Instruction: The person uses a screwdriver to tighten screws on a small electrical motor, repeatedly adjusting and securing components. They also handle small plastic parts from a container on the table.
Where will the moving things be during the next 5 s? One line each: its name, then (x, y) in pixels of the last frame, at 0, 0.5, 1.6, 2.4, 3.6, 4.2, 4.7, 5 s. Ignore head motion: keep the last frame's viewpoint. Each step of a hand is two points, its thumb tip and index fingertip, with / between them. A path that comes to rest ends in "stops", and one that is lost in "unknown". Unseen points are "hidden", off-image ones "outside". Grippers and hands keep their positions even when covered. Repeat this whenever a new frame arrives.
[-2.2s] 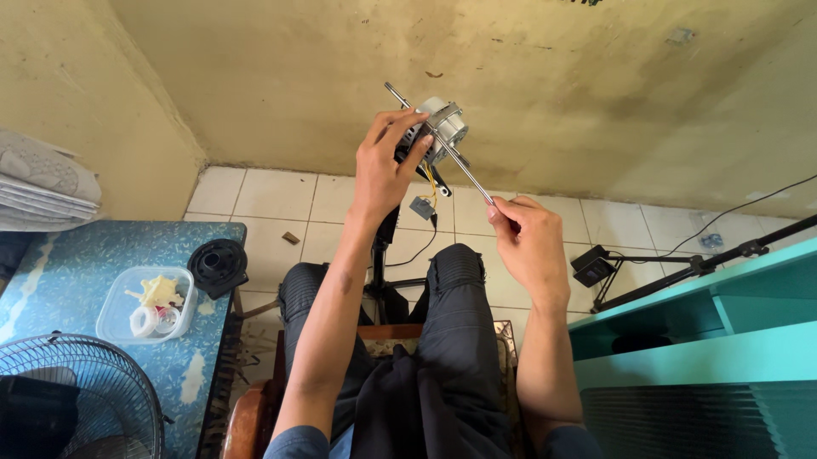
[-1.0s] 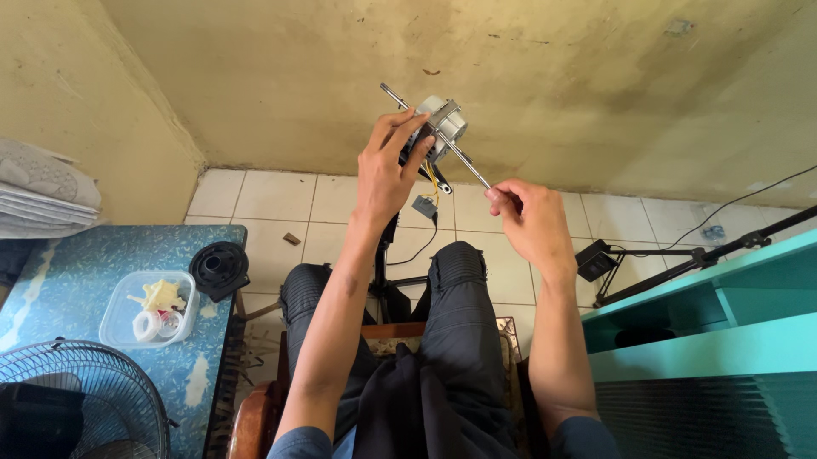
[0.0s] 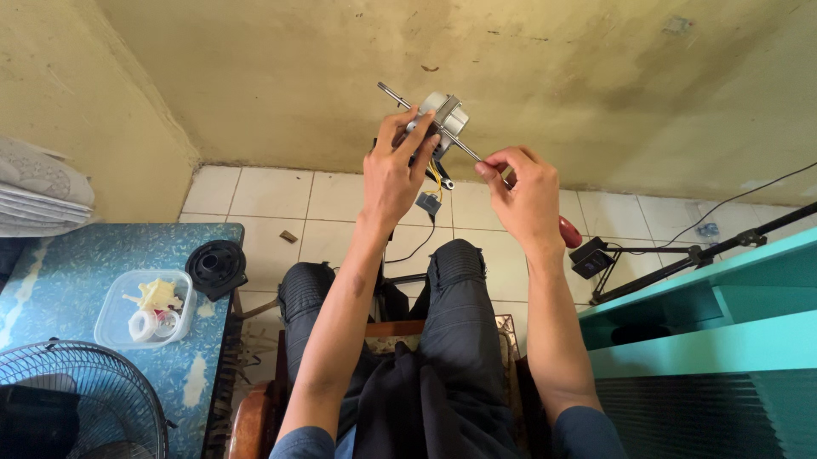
red-handled screwdriver: (495, 173) (497, 172) (497, 178) (506, 190) (517, 177) (512, 183) stops
left hand: (436, 140)/(432, 114) (438, 141)/(435, 115) (458, 149)/(464, 122) (452, 142)/(458, 122) (449, 143)/(439, 107) (448, 141)/(440, 111) (446, 144)/(444, 115) (448, 143)/(444, 117)
right hand: (480, 165)/(489, 164) (477, 162)/(483, 159) (472, 157)/(478, 155) (509, 218)/(531, 208) (531, 198)/(553, 189) (520, 206)/(548, 200) (508, 221)/(532, 203) (516, 206)/(529, 195)

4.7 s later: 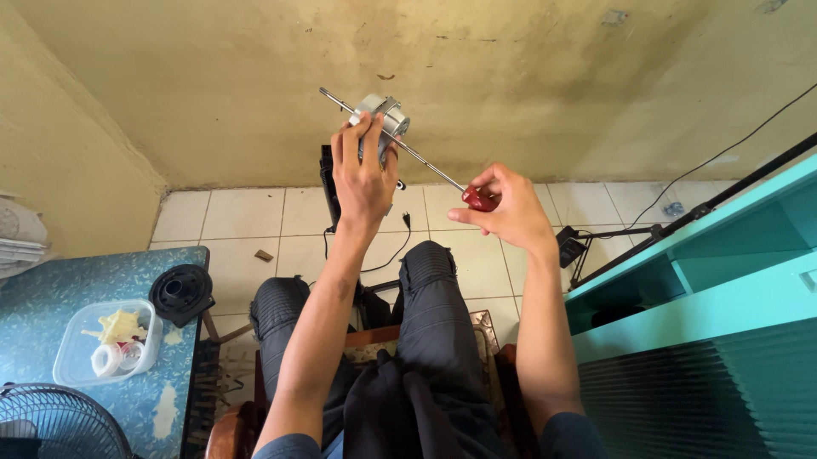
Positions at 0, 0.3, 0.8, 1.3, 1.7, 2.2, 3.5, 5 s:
right hand: (454, 212)/(476, 192) (459, 196)/(470, 184) (459, 197)/(459, 184) (472, 190)/(486, 175) (460, 189)/(475, 178) (470, 173)/(473, 197) (466, 189)/(473, 185) (461, 197)/(474, 192)

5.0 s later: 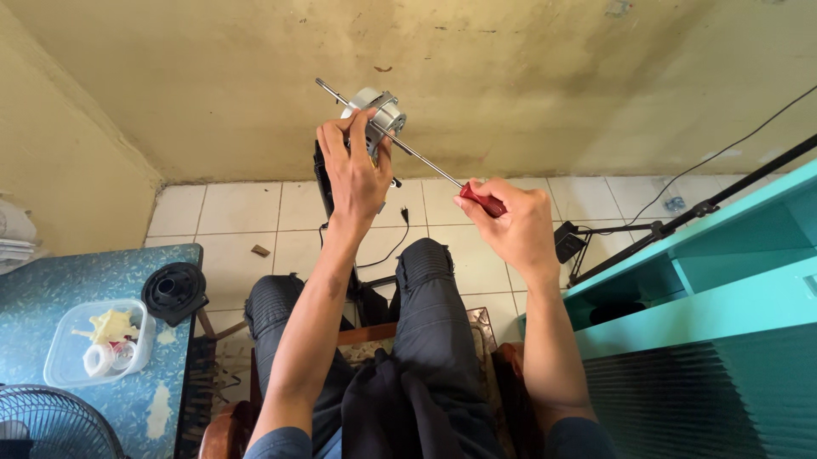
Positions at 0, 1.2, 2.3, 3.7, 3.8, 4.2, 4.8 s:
red-handled screwdriver: (447, 176) (310, 218) (75, 308) (105, 335) (106, 335) (109, 335) (102, 330)
silver fan motor: (374, 119) (371, 139) stops
left hand: (384, 139)/(369, 111) (329, 224)/(335, 210) (26, 381)/(19, 354) (98, 394)/(103, 375) (102, 393)/(109, 374) (118, 384)/(119, 383) (114, 388)/(114, 380)
right hand: (459, 197)/(472, 193) (330, 238)/(336, 195) (75, 375)/(65, 369) (122, 356)/(129, 351) (124, 355)/(129, 351) (123, 354)/(130, 350) (115, 346)/(122, 327)

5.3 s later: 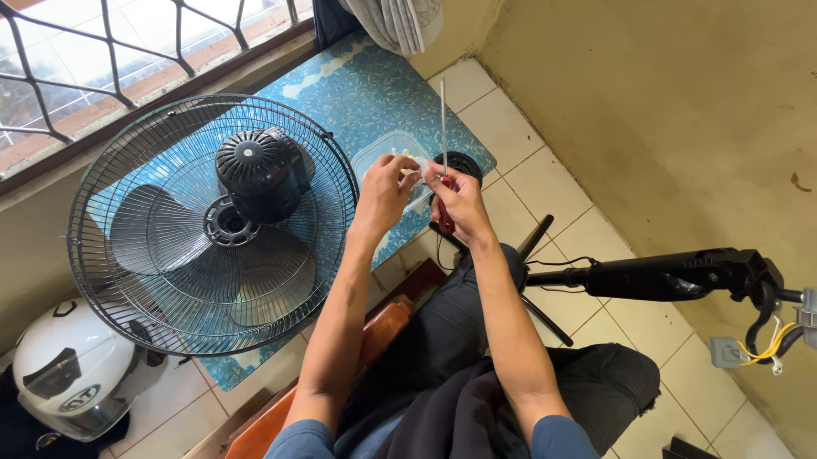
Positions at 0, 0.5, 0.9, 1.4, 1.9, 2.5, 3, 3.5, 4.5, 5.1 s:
red-handled screwdriver: (444, 159) (442, 158) (394, 175) (439, 154) (430, 156) (425, 162) (416, 167) (415, 162) (703, 236) outside
small translucent plastic cup: (419, 168) (415, 175) (397, 193) (418, 177) (414, 180) (417, 185) (413, 190) hidden hidden hidden
left hand: (417, 174)/(414, 166) (382, 156)/(418, 153) (377, 164)/(410, 152) (381, 161)/(411, 153) (383, 171)/(394, 166) (394, 203)/(405, 195) (394, 200)/(393, 204) (399, 198)/(399, 201) (641, 230)/(644, 225) outside
right hand: (427, 173)/(421, 165) (419, 178)/(416, 163) (393, 203)/(399, 176) (418, 183)/(419, 164) (414, 185)/(416, 169) (416, 191)/(419, 174) (407, 195)/(416, 177) (412, 188)/(422, 172) (646, 249)/(646, 241) outside

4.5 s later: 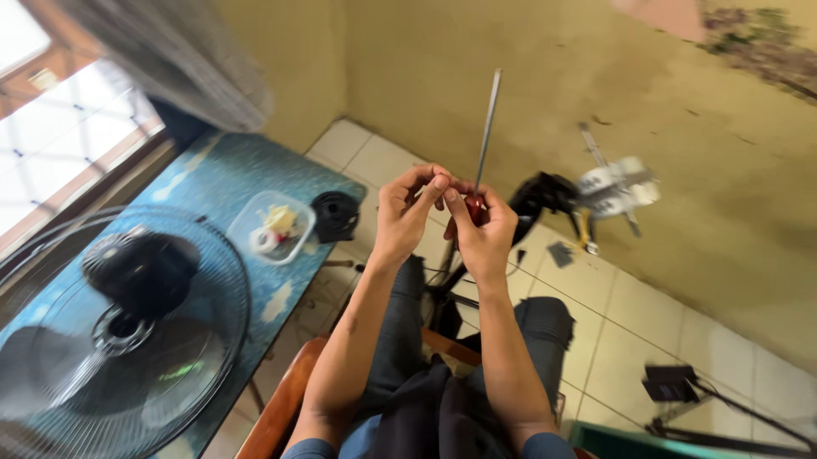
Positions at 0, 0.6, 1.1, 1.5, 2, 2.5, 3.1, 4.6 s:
red-handled screwdriver: (480, 166) (700, 248) (692, 256) (681, 268) (671, 268) (652, 262) stops
small metal screw: hidden hidden (629, 243) (619, 253) (610, 256) (592, 258) (586, 254) hidden
left hand: (442, 179)/(446, 175) (622, 232)/(616, 231) (623, 243)/(623, 234) (617, 252)/(623, 240) (610, 253)/(609, 245) (592, 252)/(587, 247) (582, 247)/(585, 236) (574, 244)/(573, 243)
right hand: (448, 190)/(451, 186) (632, 244)/(636, 238) (633, 253)/(636, 245) (623, 261)/(627, 254) (611, 264)/(614, 256) (597, 262)/(599, 256) (589, 263)/(593, 256) (599, 261)/(602, 254)

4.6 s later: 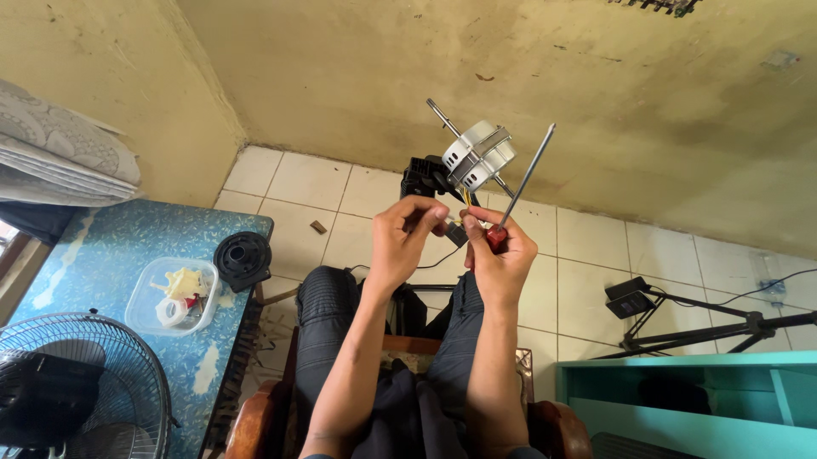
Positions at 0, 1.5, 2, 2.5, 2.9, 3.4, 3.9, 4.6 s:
small metal screw: hidden (446, 208) (446, 206) (441, 178) (446, 173) (450, 176) hidden hidden
left hand: (442, 210)/(443, 209) (442, 213)/(439, 203) (440, 212)/(441, 202) (438, 184)/(433, 182) (438, 178)/(438, 171) (442, 178)/(445, 171) (443, 183)/(446, 173) (449, 183)/(451, 173)
right hand: (468, 218)/(472, 210) (458, 217)/(454, 214) (469, 218)/(464, 215) (470, 216)/(470, 214) (477, 211)/(476, 215) (471, 210)/(480, 210) (467, 200)/(481, 214) (474, 195)/(483, 207)

